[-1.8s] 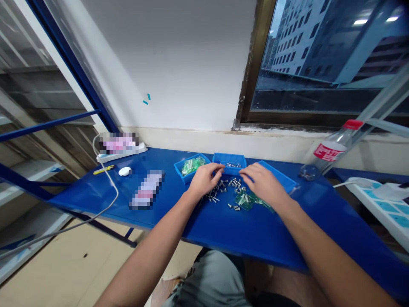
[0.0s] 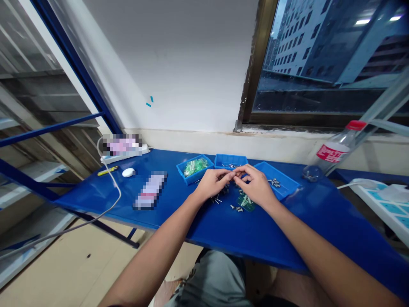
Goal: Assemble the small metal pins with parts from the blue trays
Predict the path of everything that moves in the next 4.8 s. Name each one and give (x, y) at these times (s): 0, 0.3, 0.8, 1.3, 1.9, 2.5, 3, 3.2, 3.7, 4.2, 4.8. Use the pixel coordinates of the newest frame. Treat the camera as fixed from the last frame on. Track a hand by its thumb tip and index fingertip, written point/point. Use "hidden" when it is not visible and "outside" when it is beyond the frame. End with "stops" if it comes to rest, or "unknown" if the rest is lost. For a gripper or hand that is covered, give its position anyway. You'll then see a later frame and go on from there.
left hand: (233, 175)/(236, 176) (229, 178)/(235, 174) (232, 176)/(233, 172) (225, 174)/(229, 171) (228, 175)/(231, 174) (232, 175)/(234, 173) (233, 180)/(237, 174) (232, 180)/(237, 174) (231, 177)/(237, 173) (234, 177)/(236, 176) (228, 178)/(231, 172)
right hand: (236, 177)/(233, 175) (237, 176)/(232, 177) (236, 179)/(233, 171) (229, 190)/(229, 189) (236, 181)/(233, 182) (239, 175)/(233, 176) (236, 176)/(232, 173) (237, 176)/(232, 175) (237, 176)/(233, 175) (237, 178)/(232, 177) (235, 178)/(234, 173)

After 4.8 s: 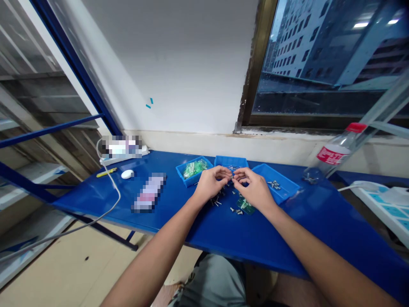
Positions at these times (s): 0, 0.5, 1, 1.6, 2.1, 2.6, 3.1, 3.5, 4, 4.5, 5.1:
small metal pin: (233, 176) (244, 170) (247, 171) hidden hidden hidden hidden hidden hidden hidden hidden
small metal pin: hidden hidden (232, 184) (235, 174) (237, 176) (233, 177) (234, 177) (231, 177) (232, 175) (234, 175) hidden
left hand: (229, 180)/(231, 174) (232, 182)/(234, 181) (228, 188)/(234, 186) (235, 178)/(234, 172) (236, 179)/(238, 177) (232, 181)/(234, 178) (234, 178)/(235, 180) (231, 181)/(233, 179) (231, 179)/(229, 176) (232, 177)/(229, 176) (252, 210)/(250, 199)
right hand: (235, 180)/(234, 175) (248, 174)/(243, 172) (248, 173)/(248, 173) (239, 177)/(236, 175) (240, 178)/(236, 176) (236, 178)/(235, 176) (238, 179)/(235, 178) (235, 179)/(234, 177) (236, 178)/(237, 170) (236, 177)/(239, 167) (260, 170)/(260, 163)

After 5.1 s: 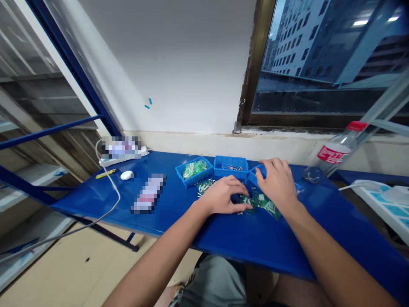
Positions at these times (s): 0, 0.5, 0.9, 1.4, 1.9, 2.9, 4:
small green plastic bag: (246, 202) (242, 200) (231, 172) (234, 171) (234, 174) (238, 172) (231, 172)
left hand: (252, 210)/(250, 199) (245, 202)/(247, 203) (229, 170)/(229, 171) (232, 174)/(229, 165) (232, 178)/(236, 172) (234, 175)/(231, 169) (236, 178)/(234, 169)
right hand: (259, 170)/(260, 163) (253, 169)/(252, 163) (236, 177)/(239, 166) (236, 177)/(238, 173) (241, 169)/(238, 168) (239, 173)/(240, 171) (234, 181)/(233, 172)

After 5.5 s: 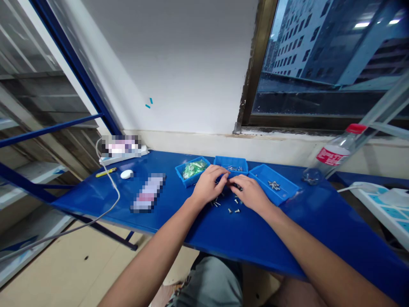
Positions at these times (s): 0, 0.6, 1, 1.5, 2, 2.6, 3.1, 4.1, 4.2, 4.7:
small metal pin: hidden (229, 185) (230, 175) (233, 175) (230, 177) (231, 176) (234, 175) (235, 178) (232, 177) (230, 179)
left hand: (227, 176)/(231, 177) (229, 177)/(233, 176) (226, 178)/(231, 175) (232, 181)/(232, 162) (228, 179)/(232, 164) (229, 178)/(231, 164) (233, 177)/(234, 174) (234, 180)/(234, 182) (232, 180)/(234, 179) (228, 183)/(231, 170)
right hand: (232, 186)/(226, 186) (232, 189)/(227, 191) (237, 180)/(230, 177) (234, 176)/(235, 172) (236, 179)/(231, 177) (234, 178)/(234, 178) (236, 178)/(234, 177) stops

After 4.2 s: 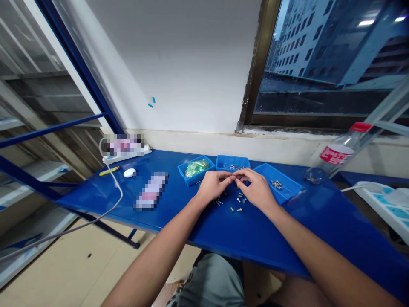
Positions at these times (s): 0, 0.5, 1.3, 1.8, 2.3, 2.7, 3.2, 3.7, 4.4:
small green plastic bag: hidden hidden (266, 203) (266, 203) (236, 174) (238, 173) (234, 172) stops
left hand: (235, 178)/(236, 178) (230, 181)/(233, 169) (244, 195)/(247, 196) (256, 211)/(261, 204) (235, 176)/(232, 169) (239, 182)/(242, 175) (234, 176)/(235, 172) (233, 172)/(229, 166) (236, 177)/(233, 168)
right hand: (238, 180)/(234, 178) (236, 180)/(236, 177) (257, 170)/(256, 167) (256, 168)/(254, 167) (239, 175)/(241, 167) (239, 175)/(242, 167) (239, 175)/(238, 172) (238, 174)/(241, 173) (237, 176)/(236, 173)

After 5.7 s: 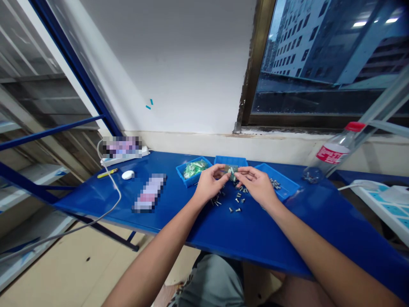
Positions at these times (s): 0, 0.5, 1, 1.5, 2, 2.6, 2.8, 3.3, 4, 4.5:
small green plastic bag: (231, 173) (204, 168) (200, 168) (196, 168) stops
small metal pin: hidden hidden (227, 185) (235, 175) (234, 175) stops
left hand: (231, 175)/(229, 170) (202, 169)/(207, 166) (212, 166)/(214, 161) (232, 180)/(237, 176) (235, 178)/(236, 177) (230, 180)/(234, 177) stops
right hand: (236, 174)/(237, 173) (233, 183)/(228, 182) (228, 186)/(226, 188) (235, 178)/(238, 176) (236, 179)/(234, 175) (234, 179)/(235, 177) stops

